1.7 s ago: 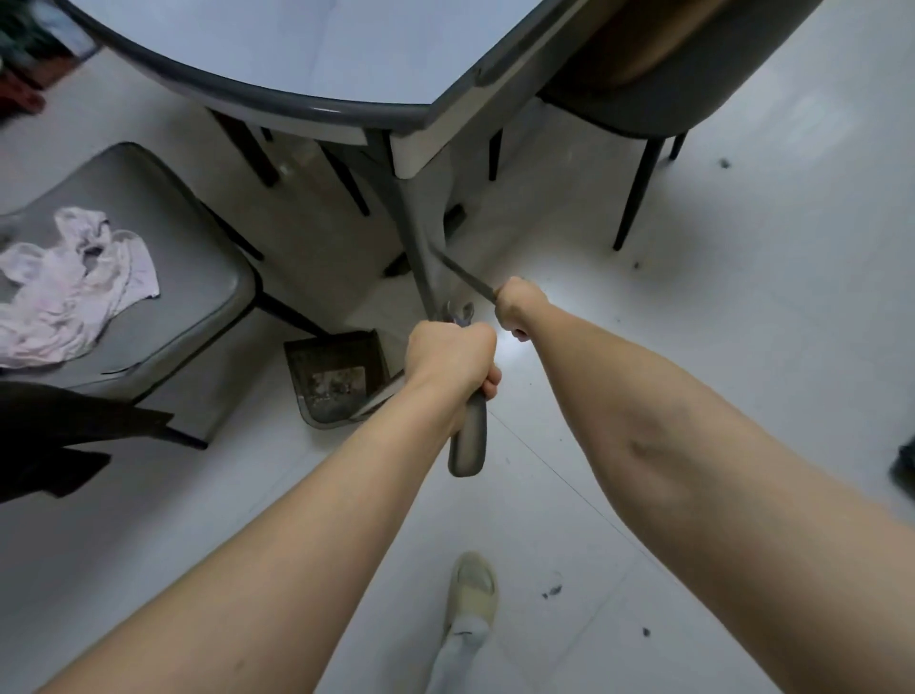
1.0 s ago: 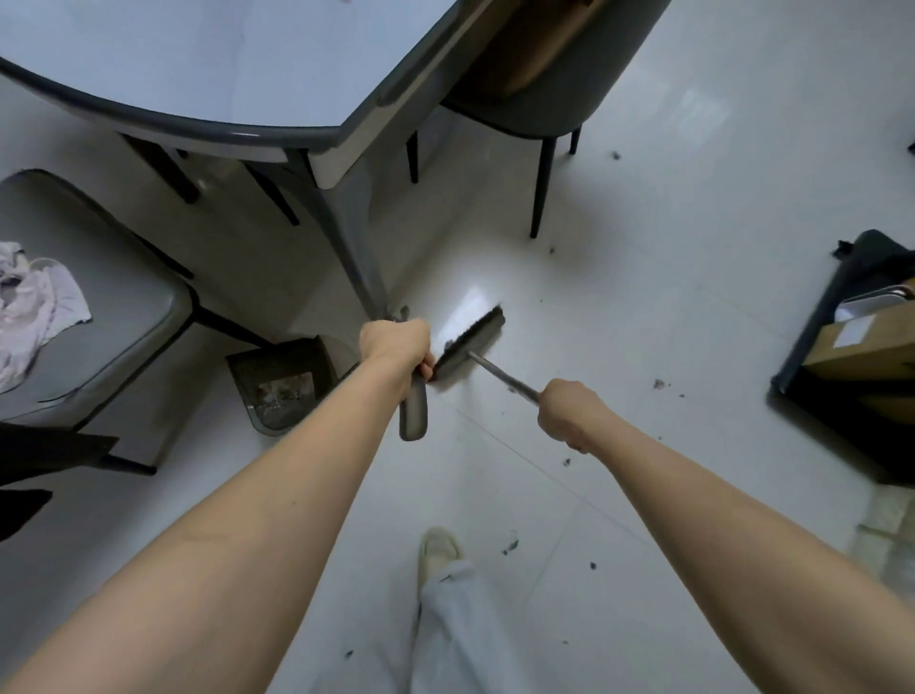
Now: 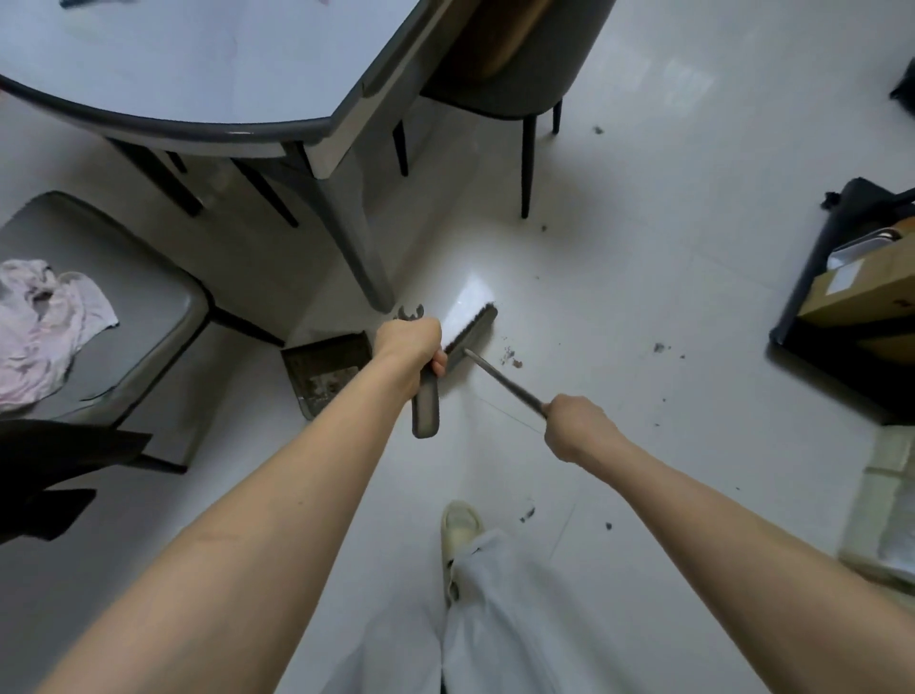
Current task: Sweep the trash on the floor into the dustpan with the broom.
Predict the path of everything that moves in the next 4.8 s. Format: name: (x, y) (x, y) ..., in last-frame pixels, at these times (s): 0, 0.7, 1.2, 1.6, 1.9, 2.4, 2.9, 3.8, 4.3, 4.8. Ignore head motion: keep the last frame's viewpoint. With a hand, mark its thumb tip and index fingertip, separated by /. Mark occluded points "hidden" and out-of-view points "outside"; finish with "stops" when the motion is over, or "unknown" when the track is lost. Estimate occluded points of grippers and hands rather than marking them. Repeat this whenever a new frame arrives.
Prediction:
dark broom with metal handle: (480, 362) (508, 362) (386, 461) (414, 531) (452, 630) outside outside outside outside outside
gray long-handled dustpan: (336, 372) (332, 363) (264, 452) (235, 523) (309, 635) outside outside outside outside outside
small pile of dust and debris: (512, 358) (512, 358) (512, 358) (506, 405) (533, 384) stops
left hand: (427, 343)/(433, 335) (420, 345)/(427, 341) (249, 409)/(259, 412) (269, 496)/(267, 501) (322, 610)/(316, 612) outside outside outside unknown
right hand: (566, 424)/(553, 416) (565, 431)/(566, 422) (487, 557)/(475, 527) (469, 629)/(471, 603) outside outside outside outside outside outside

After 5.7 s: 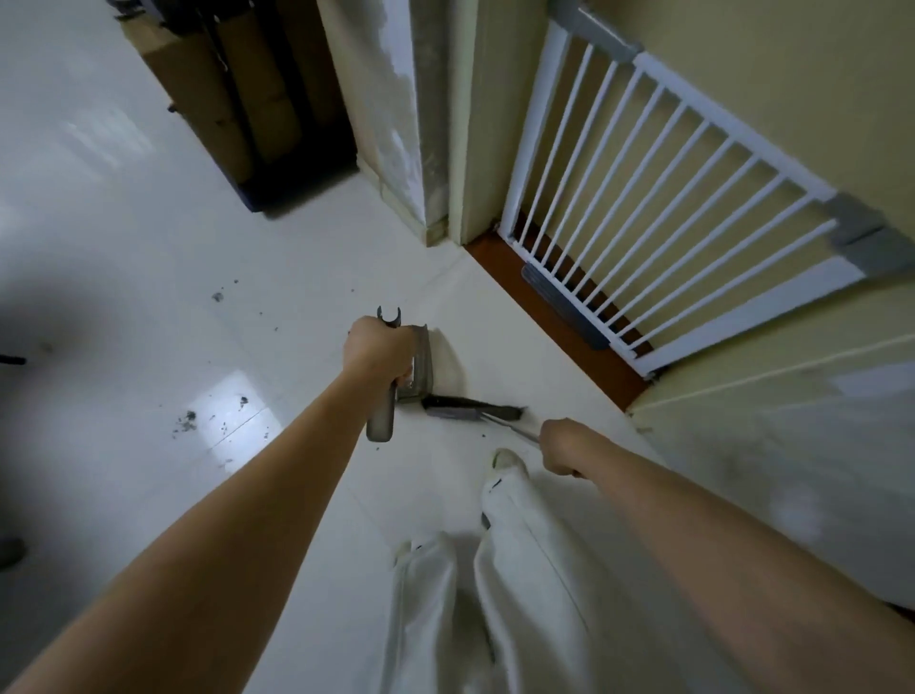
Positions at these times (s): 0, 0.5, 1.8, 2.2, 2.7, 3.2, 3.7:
dark broom with metal handle: (493, 418) (632, 504) outside outside outside outside (744, 649)
gray long-handled dustpan: (405, 366) (503, 438) hidden (822, 625) (844, 648) (829, 632) (718, 556)
left hand: (394, 347)/(401, 349) (494, 417)/(499, 425) unknown
right hand: (560, 449)/(557, 455) (681, 602)/(673, 595) outside outside outside outside outside

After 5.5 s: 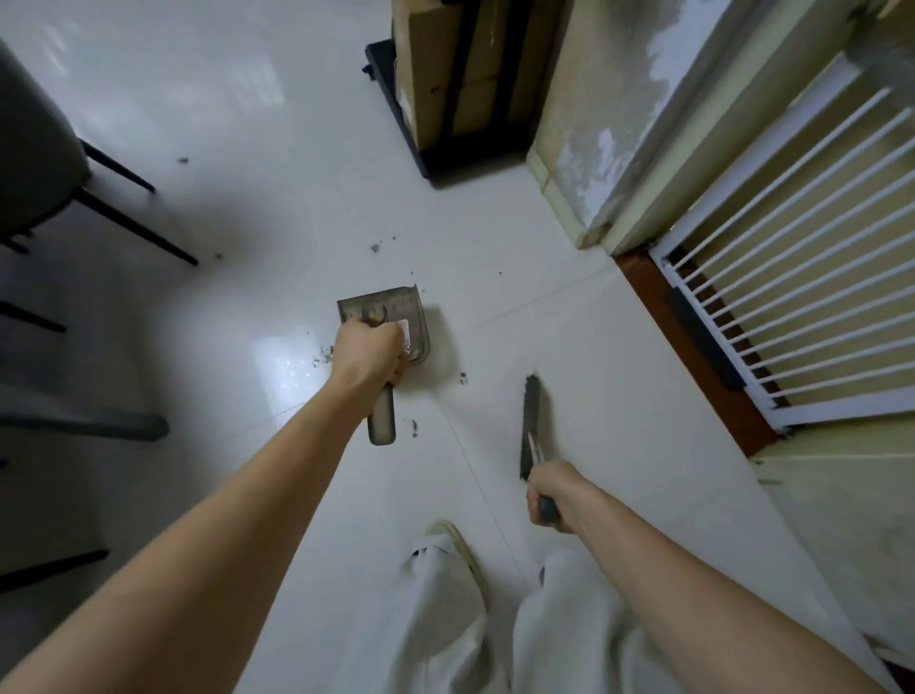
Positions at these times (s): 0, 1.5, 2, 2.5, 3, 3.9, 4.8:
dark broom with metal handle: (532, 441) (492, 433) (653, 621) (592, 556) (439, 326) (299, 355) (289, 286)
gray long-handled dustpan: (386, 329) (392, 483) outside outside (441, 449) (219, 414) (147, 287)
left hand: (388, 348)/(387, 341) (391, 514)/(395, 503) outside (653, 689)/outside (438, 446)/(438, 444) (227, 410)/(209, 402) (164, 294)/(154, 281)
right hand: (540, 491)/(530, 489) (527, 374)/(539, 374) (634, 511)/(653, 505) (587, 472)/(574, 479) (459, 255)/(454, 268) (355, 294)/(353, 300) (355, 234)/(353, 249)

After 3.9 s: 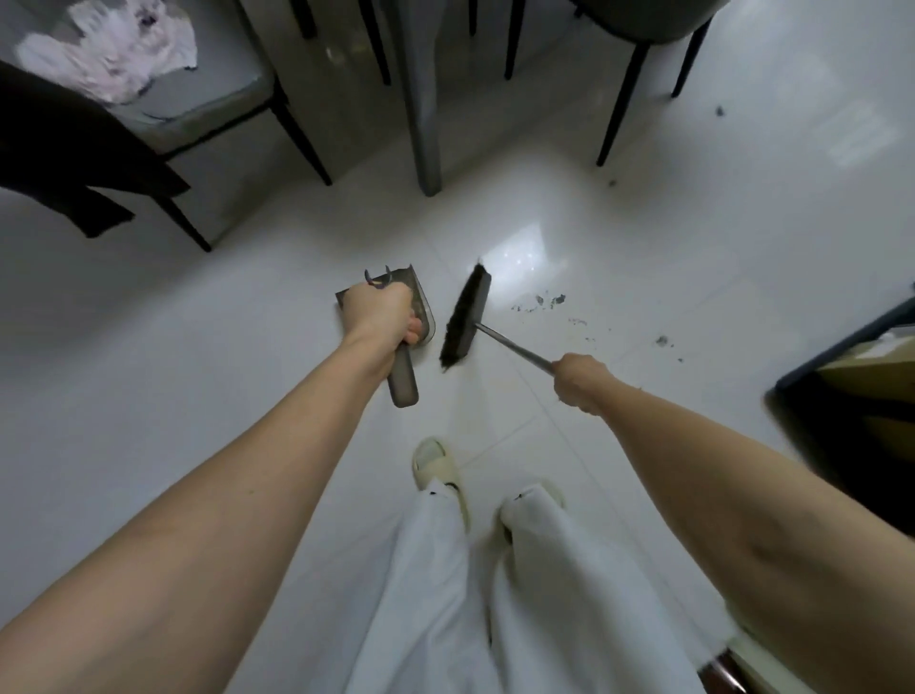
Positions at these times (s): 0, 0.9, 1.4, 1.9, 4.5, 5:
dark broom with metal handle: (490, 333) (568, 302) (617, 324) (684, 360) (907, 548) (882, 533)
gray long-handled dustpan: (390, 309) (516, 192) (611, 224) (662, 257) hidden outside
small pile of dust and debris: (548, 302) (548, 302) (548, 302) (697, 312) (570, 373) (570, 373)
left hand: (399, 311)/(396, 300) (515, 207)/(523, 198) (592, 214)/(604, 200) (652, 245)/(666, 227) unknown
right hand: (570, 383)/(565, 377) (648, 367)/(631, 362) (722, 381)/(689, 380) (781, 428)/(752, 420) (831, 585)/(829, 579) (821, 607)/(807, 588)

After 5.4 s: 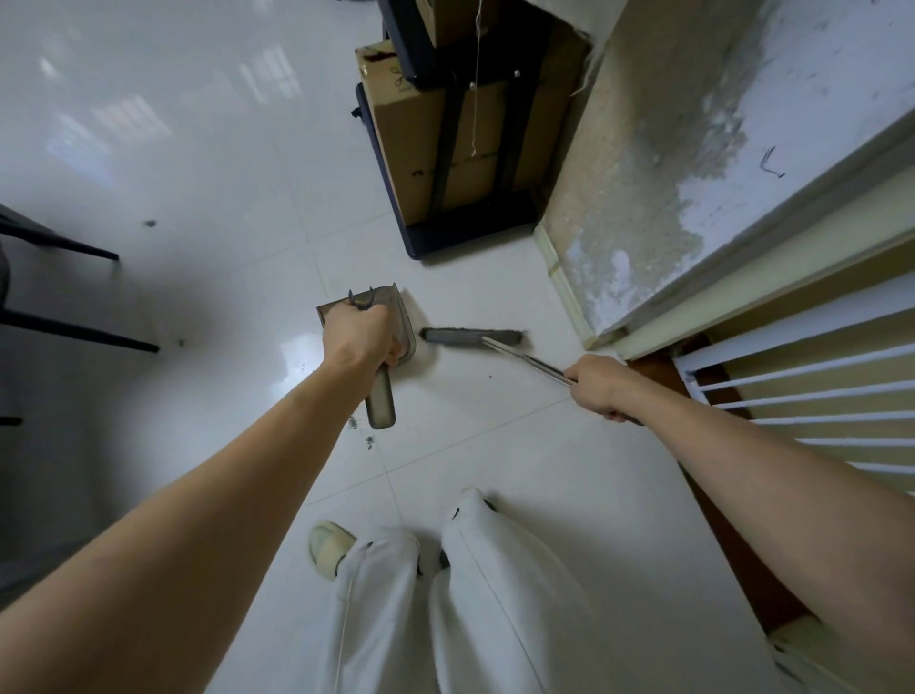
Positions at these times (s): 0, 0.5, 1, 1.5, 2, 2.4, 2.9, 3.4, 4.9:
dark broom with metal handle: (496, 345) (515, 280) (537, 414) (693, 461) (594, 471) (419, 437) (243, 420) (269, 518) (134, 290)
gray long-handled dustpan: (370, 328) (432, 301) (436, 351) (547, 344) (500, 350) (264, 328) (11, 316) (14, 357) outside
left hand: (378, 337)/(375, 327) (429, 310)/(432, 301) (466, 334)/(475, 333) (554, 347)/(563, 351) (483, 346)/(490, 342) (262, 333)/(253, 327) (57, 327)/(39, 321) (25, 376)/outside outside
right hand: (589, 386)/(571, 385) (575, 345)/(564, 334) (617, 491)/(600, 469) (675, 514)/(677, 511) (603, 536)/(587, 525) (428, 526)/(420, 520) (289, 493)/(270, 497) (291, 575)/(259, 577) (146, 350)/(114, 337)

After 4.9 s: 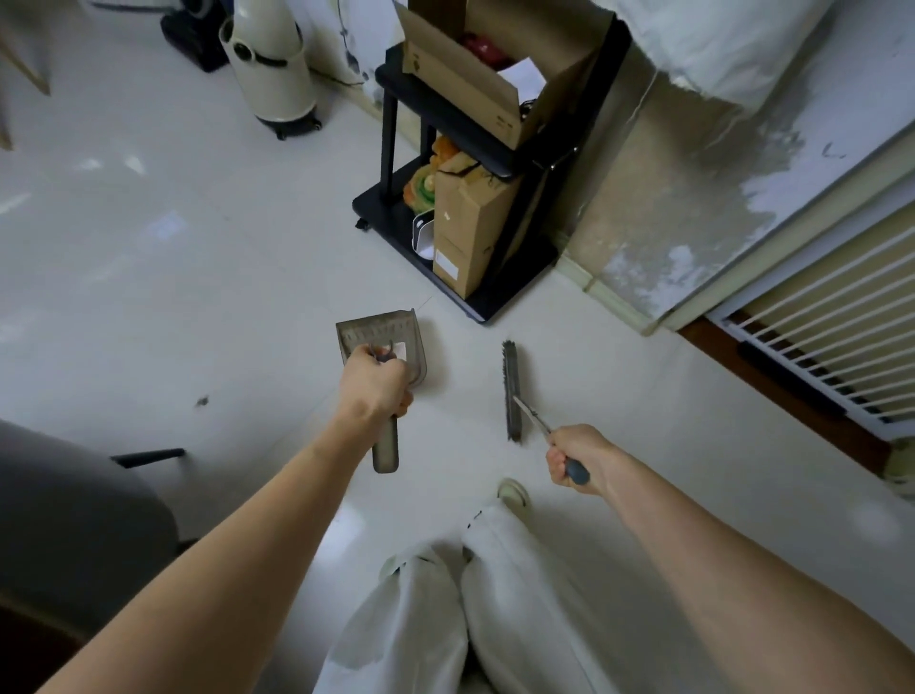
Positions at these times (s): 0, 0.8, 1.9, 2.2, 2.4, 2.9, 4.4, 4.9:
dark broom with metal handle: (522, 405) (529, 348) (262, 292) (265, 296) (301, 325) (320, 277) (358, 485) (307, 395)
gray long-handled dustpan: (383, 353) (459, 292) (158, 272) (122, 270) (133, 272) (217, 321) (414, 578) (330, 465)
small pile of dust and debris: hidden hidden (315, 363) (299, 347) stops
left hand: (389, 375)/(386, 366) (447, 314)/(449, 299) (168, 299)/(153, 284) (136, 295)/(116, 283) (157, 301)/(130, 293) (234, 348)/(212, 339) (416, 544)/(403, 561) (333, 453)/(321, 453)
right hand: (560, 448)/(552, 445) (576, 391)/(578, 386) (306, 321)/(293, 310) (316, 329)/(299, 322) (325, 348)/(309, 339) (351, 290)/(337, 282) (367, 396)/(365, 409) (312, 298)/(312, 321)

